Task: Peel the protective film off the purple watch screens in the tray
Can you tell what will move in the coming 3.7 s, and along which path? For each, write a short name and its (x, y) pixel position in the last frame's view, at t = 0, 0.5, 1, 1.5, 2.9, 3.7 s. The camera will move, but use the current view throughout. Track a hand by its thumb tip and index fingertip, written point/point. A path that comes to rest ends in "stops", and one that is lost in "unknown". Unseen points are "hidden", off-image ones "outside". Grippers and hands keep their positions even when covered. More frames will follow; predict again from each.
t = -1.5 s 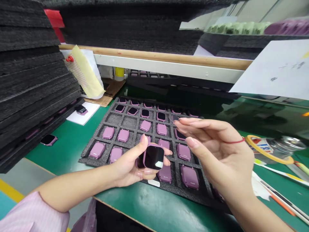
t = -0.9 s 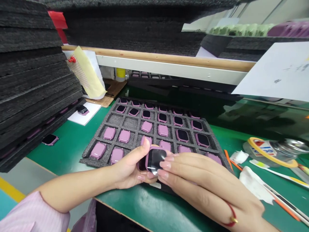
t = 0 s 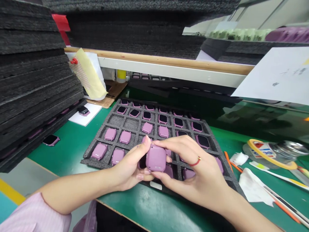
purple smartwatch body: (156, 159) (131, 123) stops
purple smartwatch body: (143, 161) (149, 179) (156, 164) (154, 159) (158, 163) (157, 160)
left hand: (157, 136)/(166, 154) (159, 143)/(160, 190) (157, 140)/(169, 163) (154, 135)/(165, 154) (157, 137)/(167, 162) (157, 135)/(162, 158)
right hand: (157, 164)/(156, 144) (131, 126)/(132, 118) (152, 176)/(159, 160) (156, 171)/(158, 169) (173, 181)/(156, 177) (157, 164)/(154, 144)

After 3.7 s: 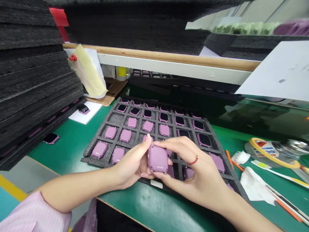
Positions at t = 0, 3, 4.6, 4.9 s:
purple smartwatch body: (158, 159) hidden (117, 117) (117, 117)
purple smartwatch body: (184, 134) hidden (195, 112) (181, 151)
purple smartwatch body: (204, 140) hidden (186, 112) (168, 150)
purple smartwatch body: (198, 125) (204, 116) (182, 112) (160, 147)
purple smartwatch body: (180, 121) (180, 121) (178, 112) (152, 146)
right hand: (158, 163)/(156, 143) (213, 125)/(208, 119) (180, 122)/(182, 109) (157, 157)/(158, 134)

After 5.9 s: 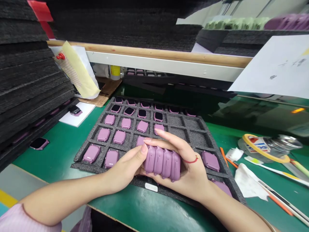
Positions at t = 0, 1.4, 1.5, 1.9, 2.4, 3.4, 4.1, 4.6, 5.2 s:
purple smartwatch body: (175, 166) (164, 173) (164, 172) (165, 168) (165, 167) (173, 167) (168, 171) (164, 169) (168, 177)
purple smartwatch body: (167, 163) (156, 169) (156, 168) (156, 166) (158, 167) (165, 164) (160, 166) (156, 166) (159, 175)
purple smartwatch body: (158, 161) (147, 167) (147, 166) (148, 166) (150, 170) (156, 161) (152, 163) (148, 167) (150, 175)
purple smartwatch body: (150, 159) (140, 164) (140, 164) (140, 167) (142, 172) (148, 157) (144, 161) (139, 165) (142, 175)
left hand: (148, 143)/(161, 156) (177, 191)/(175, 166) (177, 194)/(173, 164) (170, 185)/(165, 157) (167, 183)/(169, 155) (160, 161)/(162, 149) (165, 174)/(159, 153) (171, 188)/(163, 150) (164, 184)/(170, 164)
right hand: (146, 170)/(157, 130) (143, 179)/(152, 138) (144, 179)/(151, 139) (177, 147)/(163, 122) (149, 185)/(142, 134) (146, 170)/(166, 125) (145, 172)/(160, 133) (145, 198)/(157, 141) (168, 155)/(144, 135)

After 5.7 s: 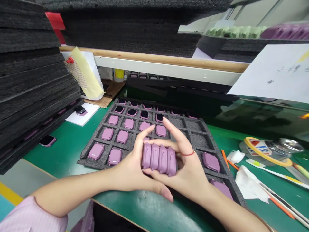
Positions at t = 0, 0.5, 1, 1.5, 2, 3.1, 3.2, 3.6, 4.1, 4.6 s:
purple smartwatch body: (171, 161) (156, 151) (159, 159) (157, 159) (157, 161) (157, 157) (160, 153) (180, 133) stops
purple smartwatch body: (163, 159) (148, 155) (147, 164) (145, 166) (144, 164) (146, 162) (146, 155) (149, 154) (153, 158) (148, 156)
purple smartwatch body: (155, 157) (141, 156) (140, 161) (138, 162) (139, 162) (139, 161) (140, 158) (140, 157) (143, 159) (139, 159)
purple smartwatch body: (147, 155) (134, 154) (134, 156) (133, 155) (132, 155) (135, 152) (135, 151) (135, 155) (138, 160) (134, 160)
clear protective film: hidden (156, 151) (174, 140) (148, 140) hidden hidden hidden hidden hidden hidden
left hand: (172, 191)/(158, 131) (150, 142)/(162, 148) (150, 149)/(168, 157) (146, 149)/(168, 156) (145, 149)/(163, 159) (148, 143)/(165, 158) (152, 146)/(163, 153) (152, 144)/(159, 146) (151, 137)/(156, 158) (147, 135)/(155, 152)
right hand: (144, 166)/(161, 118) (155, 162)/(162, 158) (189, 150)/(195, 152) (153, 168)/(155, 143) unknown

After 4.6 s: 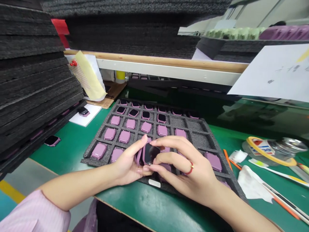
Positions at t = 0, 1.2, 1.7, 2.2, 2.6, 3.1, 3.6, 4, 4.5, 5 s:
purple smartwatch body: (150, 154) (152, 156) (152, 160) (155, 158) (207, 128) (205, 132) (200, 138) stops
purple smartwatch body: (141, 157) (142, 157) (141, 157) (142, 156) (144, 151) (157, 157) (153, 153) (154, 154) (155, 157) (152, 155)
purple smartwatch body: (137, 159) (137, 159) (138, 163) (137, 158) (137, 157) (143, 159) (142, 159) (141, 159) (142, 161) (141, 161)
left hand: (149, 134)/(157, 151) (149, 136)/(160, 155) (154, 141)/(159, 162) (155, 141)/(159, 156) (152, 138)/(155, 147) (155, 136)/(167, 153) (154, 135)/(158, 154) (152, 134)/(166, 150) (155, 136)/(166, 156) (154, 138)/(161, 156)
right hand: (154, 161)/(156, 164) (172, 169)/(157, 166) (146, 173)/(149, 147) (154, 164)/(152, 143) (200, 134)/(201, 126) (173, 156)/(174, 142) (156, 157)/(159, 160) (189, 129)/(190, 136) (174, 143)/(173, 144) (156, 172)/(150, 165)

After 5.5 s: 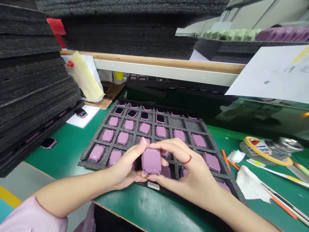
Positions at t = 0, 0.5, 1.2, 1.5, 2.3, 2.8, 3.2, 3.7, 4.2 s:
purple smartwatch body: (152, 161) (174, 126) (176, 122) stops
purple smartwatch body: (138, 164) (141, 153) (155, 161) (153, 157) (154, 159) (153, 159) (151, 161) (177, 126) (193, 124)
clear protective film: hidden hidden hidden (153, 156) (164, 146) (154, 158) hidden hidden hidden
left hand: (151, 136)/(163, 162) (161, 147)/(155, 150) (155, 140)/(166, 157) (154, 139)/(161, 154) (153, 137)/(166, 157) (154, 139)/(158, 158) (151, 134)/(159, 154) (151, 135)/(152, 153) (161, 145)/(156, 159)
right hand: (149, 170)/(150, 147) (168, 134)/(169, 119) (163, 156)/(161, 148) (153, 164)/(158, 167) (173, 152)/(170, 153) (150, 174)/(148, 158) (149, 172)/(152, 147) (175, 132)/(175, 120) (186, 119)/(180, 116)

